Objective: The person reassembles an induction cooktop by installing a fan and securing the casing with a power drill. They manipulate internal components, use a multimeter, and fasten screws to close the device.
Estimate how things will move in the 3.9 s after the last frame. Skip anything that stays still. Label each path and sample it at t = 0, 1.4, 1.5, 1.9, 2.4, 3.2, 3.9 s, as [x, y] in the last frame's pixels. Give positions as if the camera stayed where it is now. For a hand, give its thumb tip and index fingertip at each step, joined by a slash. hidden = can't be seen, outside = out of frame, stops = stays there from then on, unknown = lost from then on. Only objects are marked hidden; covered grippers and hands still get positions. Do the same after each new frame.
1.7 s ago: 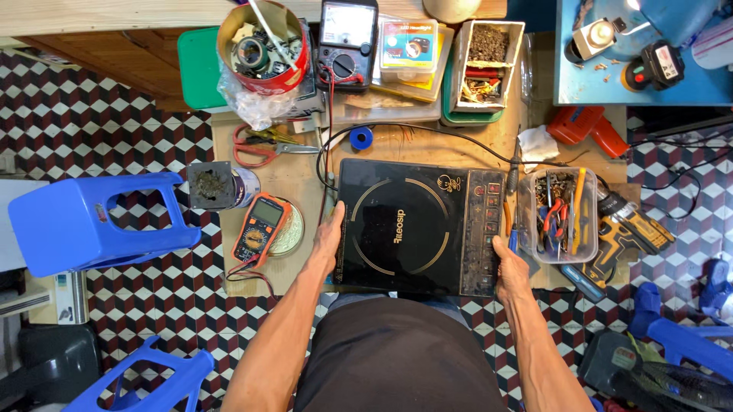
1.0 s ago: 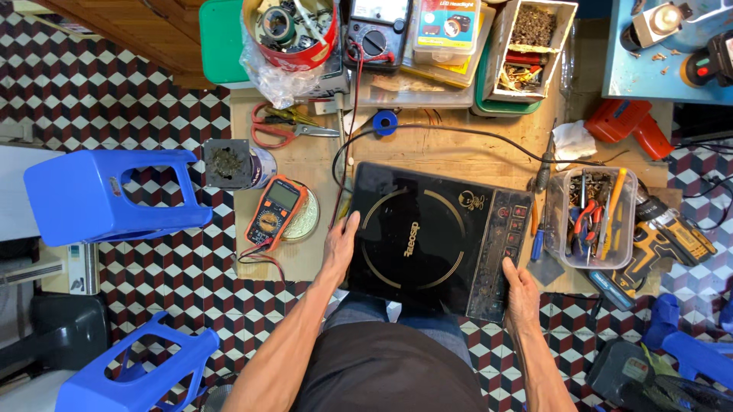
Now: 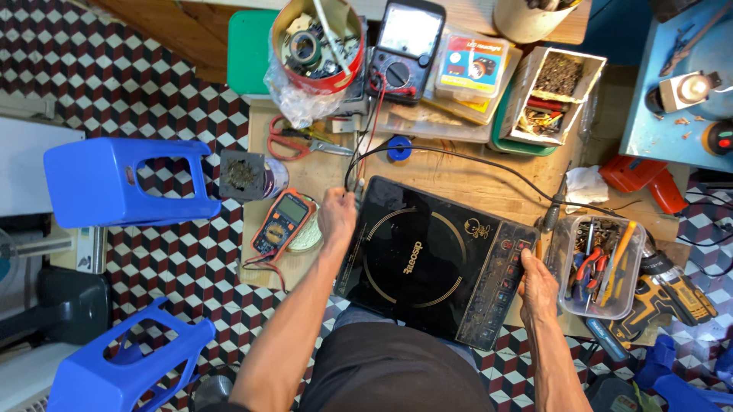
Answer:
black induction cooktop: [433, 262] [432, 271] [431, 271] [434, 276] [429, 312] [467, 233] [440, 273]
left hand: [357, 192]/[349, 193] [361, 249]/[357, 245] [361, 246]/[354, 243] [357, 251]/[361, 247] [341, 271]/[344, 255] [379, 218]/[377, 180] [387, 226]/[385, 223]
right hand: [526, 252]/[518, 249] [502, 320]/[492, 320] [503, 319]/[493, 319] [515, 325]/[511, 314] [531, 354]/[521, 336] [547, 281]/[551, 275] [510, 286]/[505, 303]

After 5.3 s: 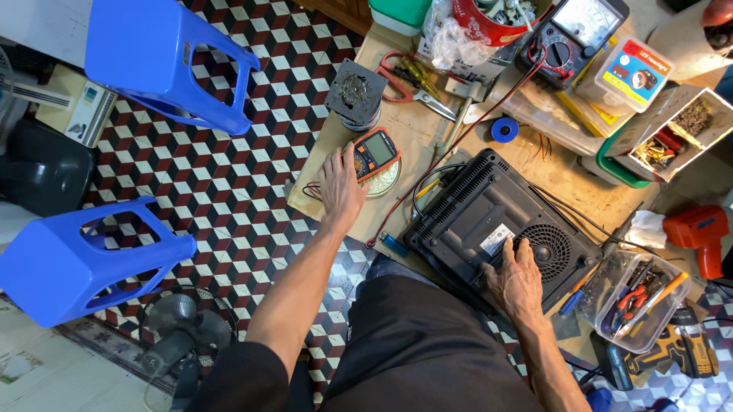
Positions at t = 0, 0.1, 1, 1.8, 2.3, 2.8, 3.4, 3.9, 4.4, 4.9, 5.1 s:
orange digital multimeter: [369, 158] [366, 156] [338, 172] [339, 189] stops
left hand: [368, 187]/[348, 146] [364, 186]/[343, 140] [351, 199]/[316, 173] [370, 187]/[364, 178] [376, 183]/[369, 183] [397, 224]/[394, 216] [400, 226]/[397, 210] [400, 217]/[399, 213] [393, 175]/[390, 162] [393, 168]/[391, 160] [442, 195]/[441, 184]
right hand: [486, 268]/[511, 238] [486, 267]/[511, 237] [484, 267]/[512, 236] [485, 272]/[513, 240] [484, 274]/[511, 243] [486, 274]/[512, 243] [485, 276]/[512, 246] [485, 276]/[513, 248] [483, 276]/[511, 249] [483, 275]/[509, 249] [501, 275]/[508, 264]

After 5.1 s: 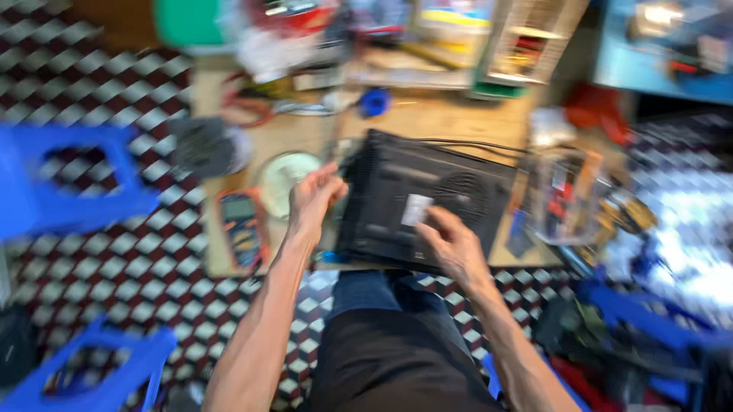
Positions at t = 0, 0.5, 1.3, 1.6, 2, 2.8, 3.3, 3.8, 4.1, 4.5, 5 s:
yellow and black cordless drill: [624, 214] [624, 214] [624, 214] [627, 210] [714, 307] [524, 266] [498, 305] [536, 341] [551, 354] [544, 288] [546, 258]
left hand: [340, 180]/[336, 168] [491, 213]/[502, 197] [475, 223]/[468, 213] [447, 224]/[443, 216] [497, 208]/[496, 209] [410, 185]/[417, 193] [425, 182]/[428, 190] [458, 211]/[460, 228] [478, 228]/[472, 241] [489, 206]/[490, 210] [495, 207]/[485, 200]
right hand: [422, 229]/[428, 213] [506, 217]/[488, 206] [568, 221]/[589, 224] [588, 224]/[600, 221] [672, 301]/[668, 291] [508, 301]/[508, 272] [474, 324]/[489, 292] [504, 348]/[526, 325] [516, 355]/[535, 333] [521, 306]/[543, 280] [525, 278]/[545, 259]

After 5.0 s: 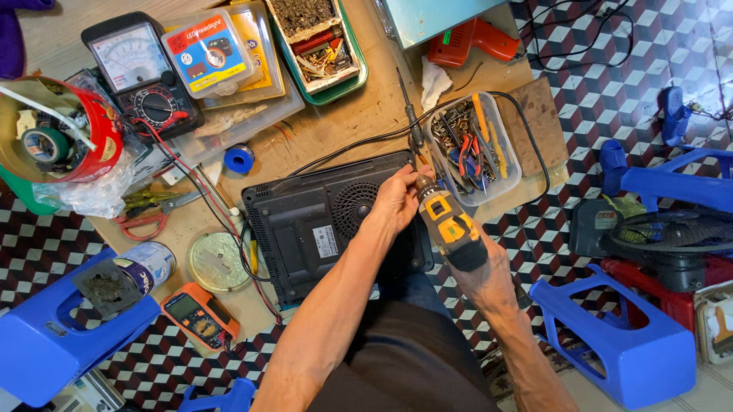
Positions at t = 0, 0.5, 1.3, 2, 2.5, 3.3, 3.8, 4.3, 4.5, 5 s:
yellow and black cordless drill: [450, 227] [460, 187] [458, 166] [453, 158] [451, 149] [447, 139] [452, 192] [419, 292] [418, 305] [426, 315]
left hand: [417, 172]/[414, 163] [387, 209]/[366, 179] [352, 251]/[306, 205] [352, 249]/[305, 203] [351, 247]/[305, 201] [350, 242]/[303, 195] [227, 239]/[219, 235] [209, 214]/[201, 218] [205, 215]/[202, 219] [231, 230]/[234, 233]
right hand: [443, 253]/[459, 222] [444, 214]/[450, 194] [444, 195]/[451, 177] [440, 186]/[450, 176] [445, 175]/[455, 167] [455, 164]/[461, 135] [434, 227]/[430, 195] [403, 306]/[394, 283] [405, 317]/[396, 296] [414, 336]/[420, 311]

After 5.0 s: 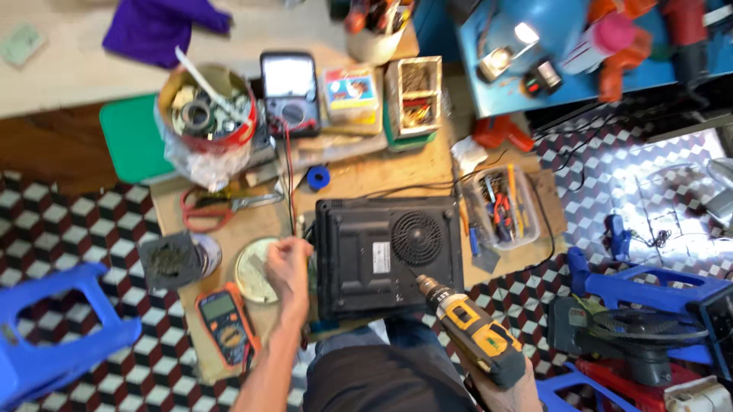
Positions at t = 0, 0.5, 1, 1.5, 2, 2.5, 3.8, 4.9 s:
yellow and black cordless drill: [478, 335] [517, 329] [560, 333] [577, 371] [571, 384] [526, 358] [517, 317] [510, 314]
left hand: [299, 243]/[298, 247] [433, 251]/[435, 242] [455, 268]/[461, 270] [452, 301]/[462, 308] [453, 312]/[461, 318] [450, 303]/[456, 300] [445, 301]/[441, 296] [444, 295]/[440, 289]
right hand: [461, 361]/[468, 334] [518, 352]/[531, 323] [557, 353]/[563, 313] [573, 389]/[563, 344] [571, 394]/[561, 351] [534, 369]/[528, 329] [518, 339]/[515, 318] [516, 335]/[504, 295]

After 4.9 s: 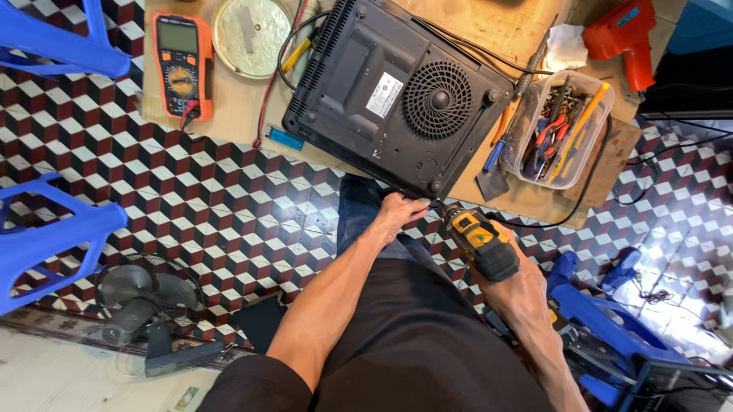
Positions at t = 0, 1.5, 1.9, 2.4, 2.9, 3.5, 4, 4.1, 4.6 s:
yellow and black cordless drill: [482, 243] [469, 254] [533, 230] [571, 240] [617, 205] [629, 202] [514, 187] [487, 186] [418, 177]
left hand: [428, 201]/[427, 195] [428, 205]/[427, 201] [422, 201]/[417, 212] [601, 39]/[588, 46] outside [595, 5]/[584, 10] [398, 50]/[403, 63] [377, 51]/[388, 67] [337, 27]/[353, 40]
right hand: [472, 264]/[490, 221] [495, 274]/[486, 218] [520, 263]/[549, 207] [537, 245]/[553, 230] [591, 216]/[601, 190] [596, 206]/[607, 181] [483, 206]/[487, 180] [455, 202]/[458, 176] [386, 199]/[390, 173]

